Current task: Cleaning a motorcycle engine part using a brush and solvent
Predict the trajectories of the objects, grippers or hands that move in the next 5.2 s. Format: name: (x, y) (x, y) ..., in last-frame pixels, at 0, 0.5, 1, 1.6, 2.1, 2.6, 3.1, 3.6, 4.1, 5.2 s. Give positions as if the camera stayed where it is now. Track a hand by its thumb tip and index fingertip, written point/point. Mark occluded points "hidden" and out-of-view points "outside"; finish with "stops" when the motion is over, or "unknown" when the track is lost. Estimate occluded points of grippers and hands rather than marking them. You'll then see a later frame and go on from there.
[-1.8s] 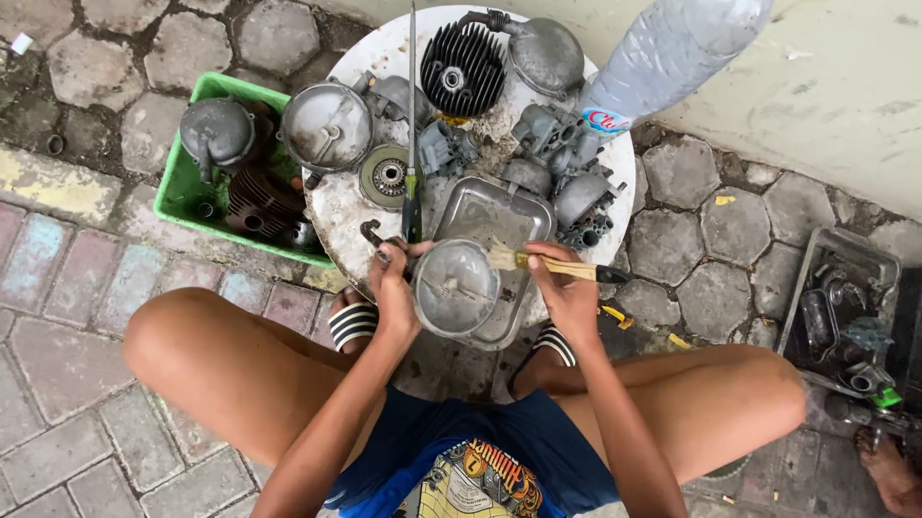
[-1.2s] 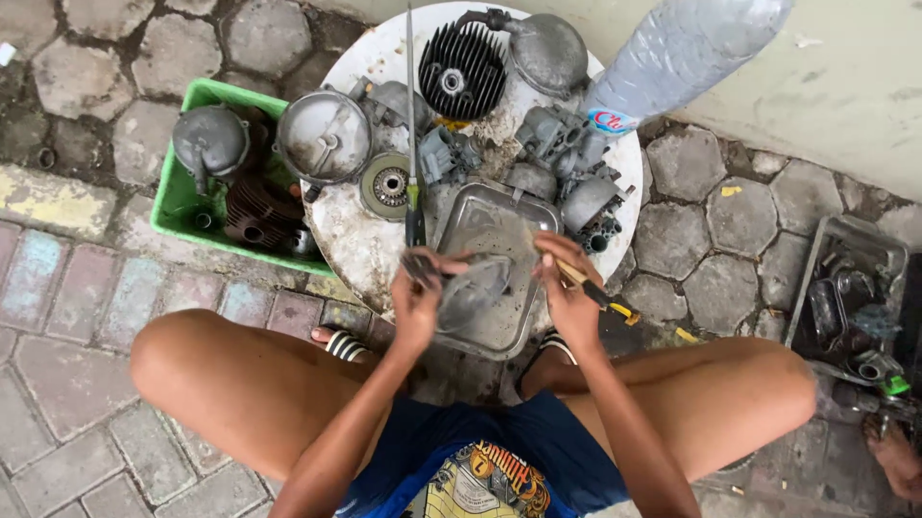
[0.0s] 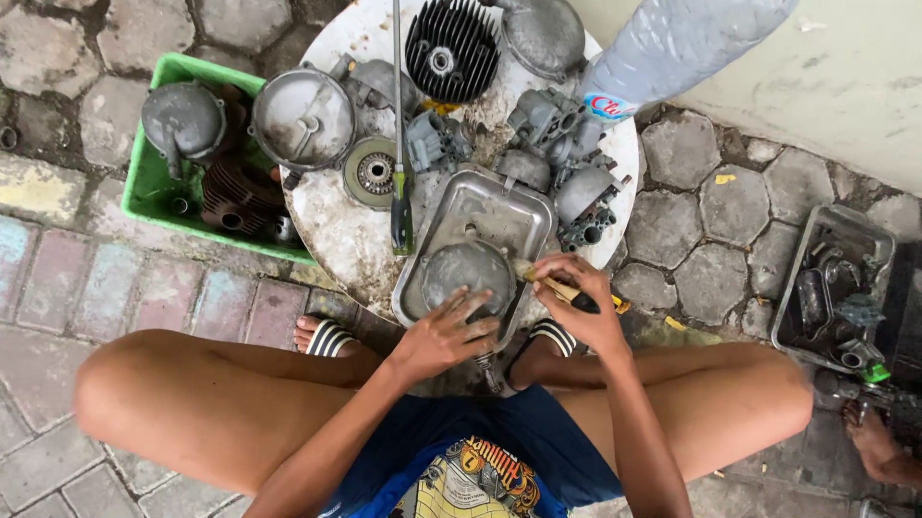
round gray metal engine cover with spout: (468, 281) (463, 278) (467, 277) (466, 281) (466, 275) (469, 278) (478, 282) (471, 272) (454, 263) (480, 262)
wooden paintbrush with black handle tip: (556, 288) (515, 320) (542, 300) (505, 290) (477, 294) (527, 266) (561, 271) (575, 270) (552, 281) (532, 293)
left hand: (487, 334)/(488, 342) (453, 303)/(461, 308) (478, 326)/(479, 332) (467, 338)/(449, 330) (494, 341)/(466, 351) (497, 331)/(472, 332) (473, 317)/(493, 329) (466, 306)/(482, 309) (440, 291)/(447, 312) (453, 291)/(465, 286)
right hand: (535, 279)/(536, 271) (495, 322)/(487, 309) (512, 304)/(510, 294) (486, 285)/(475, 278) (457, 297)/(444, 290) (506, 270)/(499, 262) (548, 266)/(535, 263) (563, 264)/(551, 259) (532, 268)/(529, 257) (496, 348)/(486, 329)

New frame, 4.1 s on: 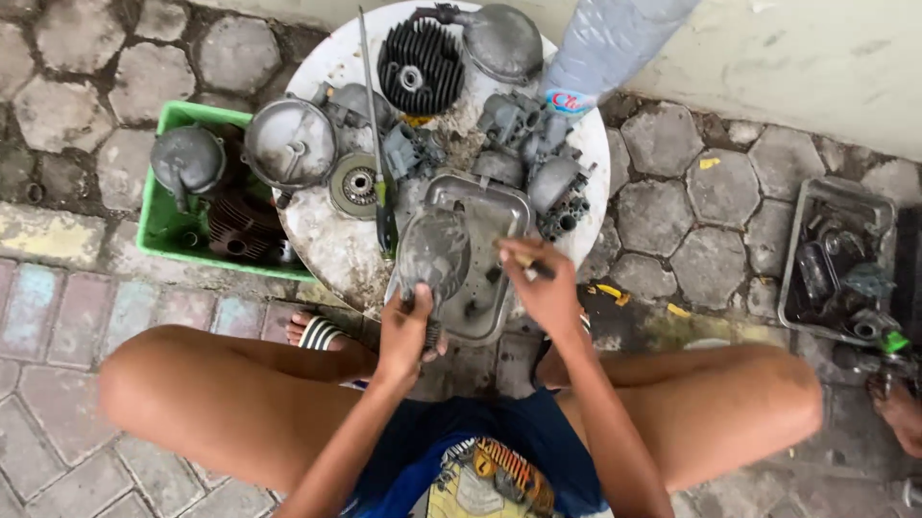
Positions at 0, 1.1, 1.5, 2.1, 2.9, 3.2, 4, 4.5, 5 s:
round gray metal engine cover with spout: (434, 256) (461, 256) (473, 257) (477, 244) (469, 241) (447, 242) (442, 249) (450, 262) (469, 271)
wooden paintbrush with black handle tip: (524, 262) (500, 271) (476, 312) (497, 305) (511, 273) (512, 276) (529, 293) (534, 298) (507, 314)
left hand: (423, 283)/(432, 303) (437, 284)/(451, 281) (443, 282)/(456, 277) (432, 261)/(463, 281) (423, 266)/(466, 269) (415, 263)/(439, 278) (400, 271)/(427, 288) (415, 287)/(432, 302) (436, 301)/(447, 314)
right hand: (504, 252)/(500, 242) (473, 327)/(460, 308) (468, 335)/(456, 316) (483, 327)/(469, 302) (496, 271)/(488, 266) (500, 270)/(496, 262) (509, 286)/(504, 281) (516, 295)/(512, 288) (485, 321)/(480, 309)

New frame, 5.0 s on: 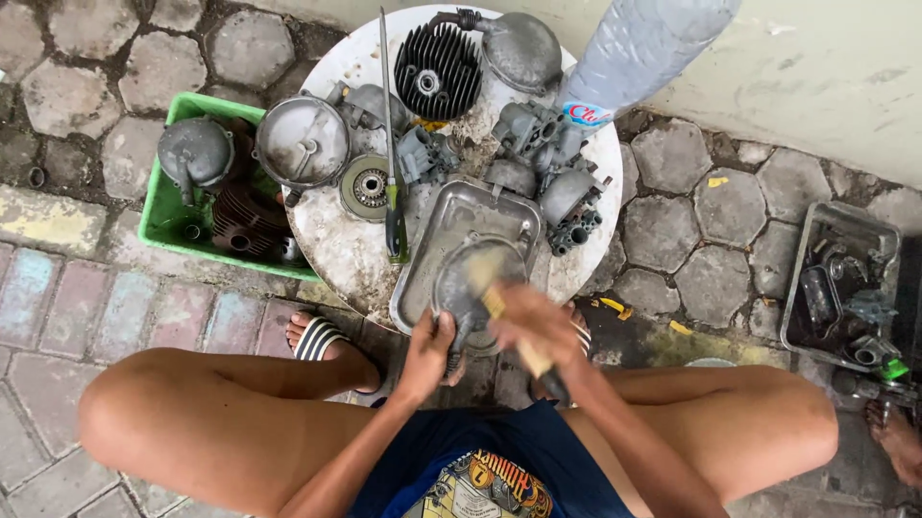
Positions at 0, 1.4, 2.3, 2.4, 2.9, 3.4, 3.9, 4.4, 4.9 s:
round gray metal engine cover with spout: (478, 283) (440, 259) (437, 259) (454, 260) (470, 278) (481, 270) (472, 269) (466, 269) (466, 283)
wooden paintbrush with black handle tip: (519, 331) (526, 308) (500, 315) (498, 326) (516, 308) (500, 343) (484, 336) (492, 336) (513, 319)
left hand: (444, 313)/(454, 327) (412, 288)/(434, 295) (403, 288)/(422, 304) (423, 294)/(440, 309) (449, 306)/(457, 304) (444, 306)/(433, 292) (417, 300)/(428, 285) (405, 305)/(430, 282) (435, 313)/(453, 320)
right hand: (495, 337)/(491, 325) (514, 323)/(502, 296) (463, 334)/(468, 323) (468, 349)/(468, 336) (495, 327)/(492, 314) (484, 349)/(484, 337) (468, 355)/(468, 344) (488, 363)/(475, 338) (499, 336)/(489, 323)

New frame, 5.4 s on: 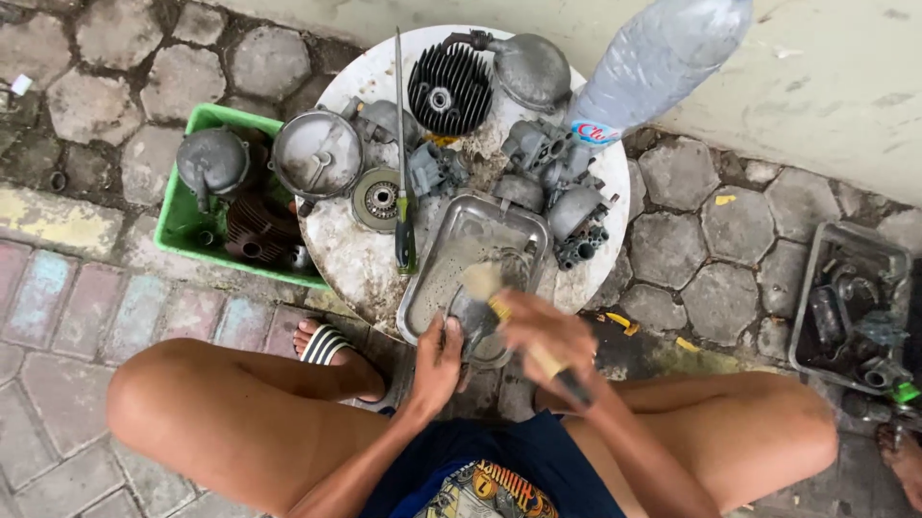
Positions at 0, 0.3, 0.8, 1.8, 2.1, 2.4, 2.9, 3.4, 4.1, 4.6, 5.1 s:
round gray metal engine cover with spout: (483, 299) (477, 294) (485, 296) (422, 271) (427, 274) (440, 270) (468, 278) (482, 285) (476, 280) (472, 284) (479, 297)
wooden paintbrush with black handle tip: (529, 337) (548, 307) (564, 284) (537, 317) (529, 319) (486, 353) (496, 353) (501, 339) (500, 349) (494, 355) (521, 303)
left hand: (448, 327)/(464, 325) (441, 325)/(460, 331) (444, 331)/(462, 329) (375, 294)/(418, 318) (386, 293)/(422, 332) (395, 291)/(429, 334) (426, 311)/(448, 322) (426, 320)/(457, 305) (421, 311)/(456, 307) (419, 313)/(455, 322) (444, 316)/(465, 332)
right hand: (506, 348)/(503, 338) (534, 305)/(529, 307) (553, 280)/(542, 275) (521, 312)/(510, 308) (510, 323)/(500, 310) (471, 357)/(466, 356) (482, 356)/(475, 346) (485, 342)/(480, 335) (476, 359)/(472, 348) (508, 344)/(491, 330) (508, 317)/(498, 304)

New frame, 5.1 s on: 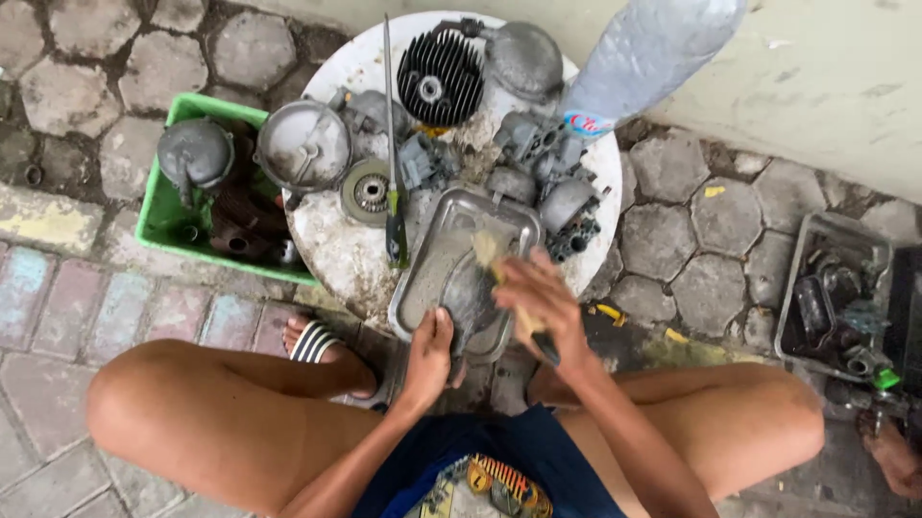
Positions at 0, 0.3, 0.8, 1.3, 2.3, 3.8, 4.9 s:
round gray metal engine cover with spout: (473, 291) (471, 292) (468, 279) (469, 272) (438, 264) (442, 267) (469, 282)
wooden paintbrush with black handle tip: (516, 298) (510, 296) (481, 346) (486, 343) (498, 335) (519, 326) (512, 328)
left hand: (437, 310)/(459, 326) (432, 314)/(465, 323) (415, 310)/(432, 300) (403, 303)/(434, 285) (392, 292)/(452, 315) (415, 291)/(431, 306) (454, 303)/(460, 312)
right hand: (502, 312)/(492, 299) (497, 326)/(481, 301) (467, 358)/(461, 348) (471, 364)/(457, 347) (477, 352)/(467, 343) (516, 342)/(506, 315) (499, 344)/(497, 332)

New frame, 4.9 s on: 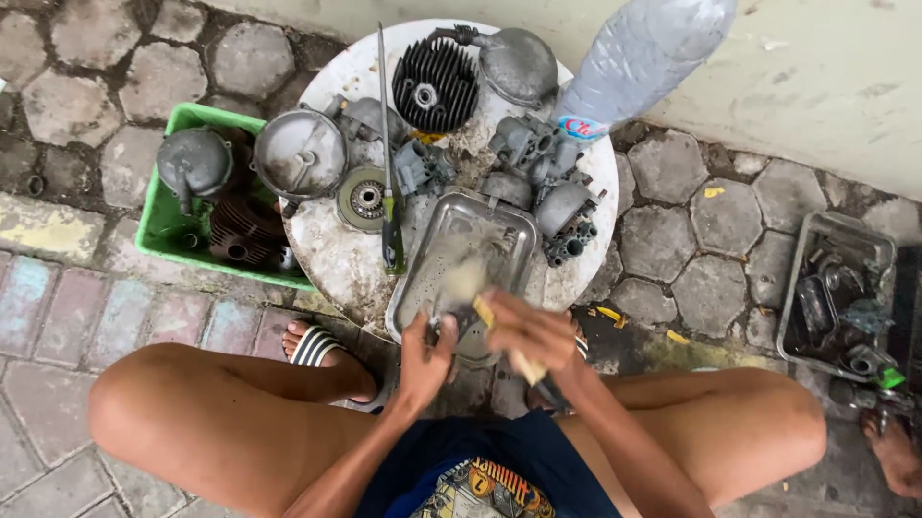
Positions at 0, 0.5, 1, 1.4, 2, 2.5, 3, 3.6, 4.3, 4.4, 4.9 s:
round gray metal engine cover with spout: (464, 289) (467, 294) (456, 282) (467, 286) (461, 283) (446, 284) (432, 269) (420, 261) (444, 273) (443, 273) (435, 272)
wooden paintbrush with black handle tip: (507, 335) (543, 310) (493, 344) (493, 334) (487, 359) (517, 314) (493, 348) (517, 322) (488, 358) (497, 352) (490, 358)
left hand: (449, 311)/(455, 320) (442, 325)/(444, 316) (416, 309)/(441, 327) (412, 312)/(455, 326) (404, 306)/(452, 319) (395, 304)/(438, 317) (385, 302)/(423, 315) (373, 288)/(419, 311) (395, 289)/(434, 315) (398, 291)/(433, 315) (392, 295)/(424, 316)
right hand: (494, 352)/(492, 339) (522, 297)/(519, 301) (479, 348)/(480, 349) (474, 345)/(470, 344) (473, 370)/(469, 360) (503, 310)/(497, 308) (492, 365)/(476, 355) (512, 351)/(491, 327) (486, 370)/(476, 355) (487, 372)/(477, 358) (479, 364)/(468, 356)

